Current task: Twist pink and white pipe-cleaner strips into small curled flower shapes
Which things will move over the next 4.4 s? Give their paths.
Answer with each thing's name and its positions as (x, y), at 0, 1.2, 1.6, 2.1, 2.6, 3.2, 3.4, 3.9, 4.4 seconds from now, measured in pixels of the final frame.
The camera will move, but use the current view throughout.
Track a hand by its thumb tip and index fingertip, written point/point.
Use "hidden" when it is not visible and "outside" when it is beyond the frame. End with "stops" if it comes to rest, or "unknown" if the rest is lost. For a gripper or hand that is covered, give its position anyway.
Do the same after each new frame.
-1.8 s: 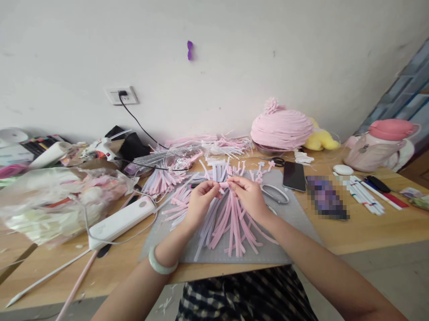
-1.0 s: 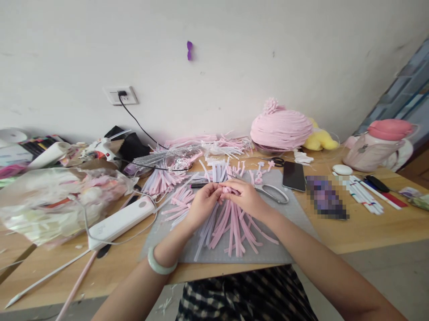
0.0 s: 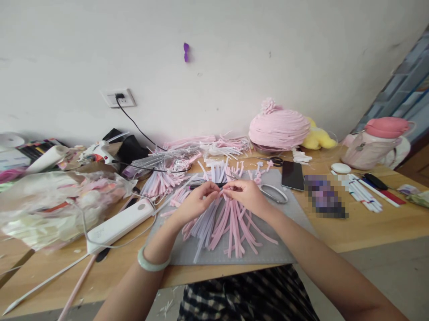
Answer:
small pink pipe-cleaner flower: (222, 191) (220, 191) (222, 190) (222, 191) (221, 193) (219, 197) (217, 200) (224, 192) (224, 193)
left hand: (219, 194)/(220, 195) (219, 194)/(220, 195) (218, 191)/(218, 195) (221, 193)/(223, 198) (223, 195)/(221, 200) (221, 201)/(217, 206) (217, 204)/(214, 205) (217, 197)/(222, 195) (221, 199)/(220, 202)
right hand: (224, 192)/(221, 191) (224, 194)/(221, 195) (222, 192)/(218, 188) (222, 193)/(219, 192) (222, 194)/(221, 197) (219, 199)/(219, 204) (218, 201)/(218, 206) (222, 193)/(225, 195) (224, 196)/(224, 197)

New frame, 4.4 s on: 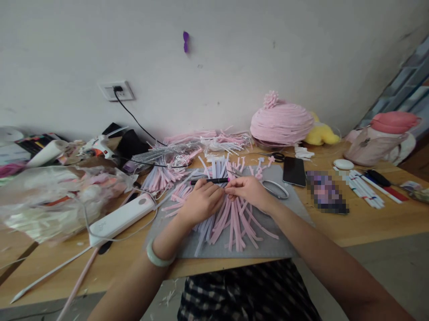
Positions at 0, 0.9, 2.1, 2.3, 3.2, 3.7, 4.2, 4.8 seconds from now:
left hand: (222, 195)/(221, 198) (225, 194)/(224, 203) (226, 189)/(228, 194) (224, 187)/(227, 192) (224, 187)/(222, 196) (226, 190)/(220, 190) (220, 186)/(220, 187) (225, 191)/(227, 195)
right hand: (225, 191)/(225, 192) (228, 192)/(225, 195) (225, 184)/(228, 190) stops

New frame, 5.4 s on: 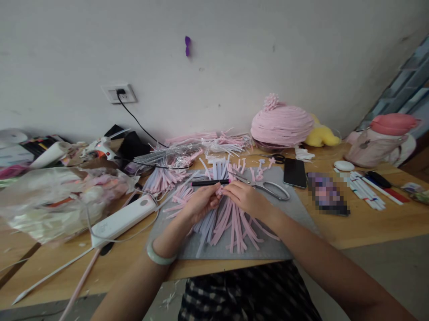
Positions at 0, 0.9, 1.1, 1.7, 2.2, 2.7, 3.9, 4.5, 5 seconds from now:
left hand: (221, 183)/(219, 195) (225, 188)/(222, 192) (220, 187)/(219, 191) (226, 190)/(222, 194) (227, 194)/(225, 196) (228, 195)/(226, 195) (227, 193)/(225, 189) (226, 196)/(221, 188) (225, 190)/(221, 186)
right hand: (225, 195)/(221, 197) (227, 189)/(227, 191) (229, 191)/(224, 185) (228, 190)/(229, 194) (227, 193)/(230, 198) (227, 191)/(228, 201) (228, 193)/(221, 185) (230, 195)/(222, 189) (230, 190)/(224, 188)

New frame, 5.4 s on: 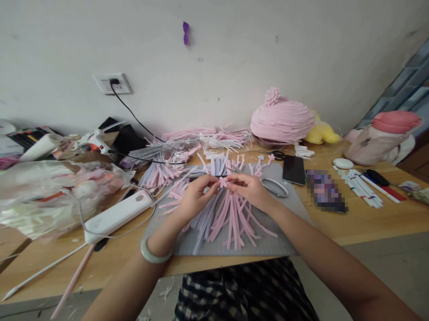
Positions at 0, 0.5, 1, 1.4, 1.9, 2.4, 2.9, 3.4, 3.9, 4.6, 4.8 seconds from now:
small pink pipe-cleaner flower: (223, 183) (225, 184) (225, 186) (226, 188) (224, 195) (221, 193) (224, 194) (222, 183) (225, 187) (223, 184) (223, 184)
left hand: (220, 185)/(221, 188) (222, 188)/(223, 192) (223, 186)/(221, 193) (223, 189)/(225, 189) (221, 195)/(224, 199) (221, 192)/(219, 198) (221, 192)/(228, 194) (213, 184)/(217, 184) (220, 190)/(224, 188) (223, 185)/(222, 191) (224, 186)/(225, 190)
right hand: (226, 186)/(222, 182) (223, 187)/(224, 187) (222, 190)/(224, 189) (224, 189)/(226, 195) (223, 201)/(226, 205) (222, 196)/(220, 197) (225, 196)/(222, 198) (228, 176)/(228, 181) (226, 187)/(225, 188) (225, 186)/(222, 185) (226, 185)/(223, 184)

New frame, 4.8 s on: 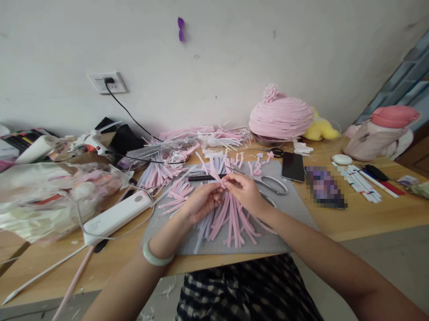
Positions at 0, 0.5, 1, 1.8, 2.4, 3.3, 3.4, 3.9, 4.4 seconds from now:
right hand: (225, 184)/(222, 182) (224, 182)/(224, 184) (222, 187)/(221, 186) (224, 191)/(222, 191) (224, 188)/(222, 187) (226, 189)/(224, 193) (227, 190)/(225, 194) (229, 189)/(234, 194) (223, 187)/(221, 188)

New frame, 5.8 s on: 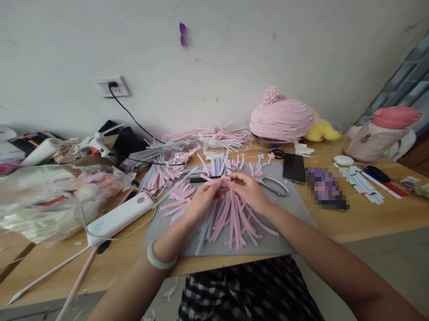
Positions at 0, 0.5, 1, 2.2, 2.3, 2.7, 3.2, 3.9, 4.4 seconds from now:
left hand: (222, 180)/(226, 186) (232, 191)/(229, 194) (230, 190)/(228, 192) (222, 186)/(222, 191) (223, 185)/(221, 189) (225, 189)/(227, 192) (222, 183)/(223, 186) stops

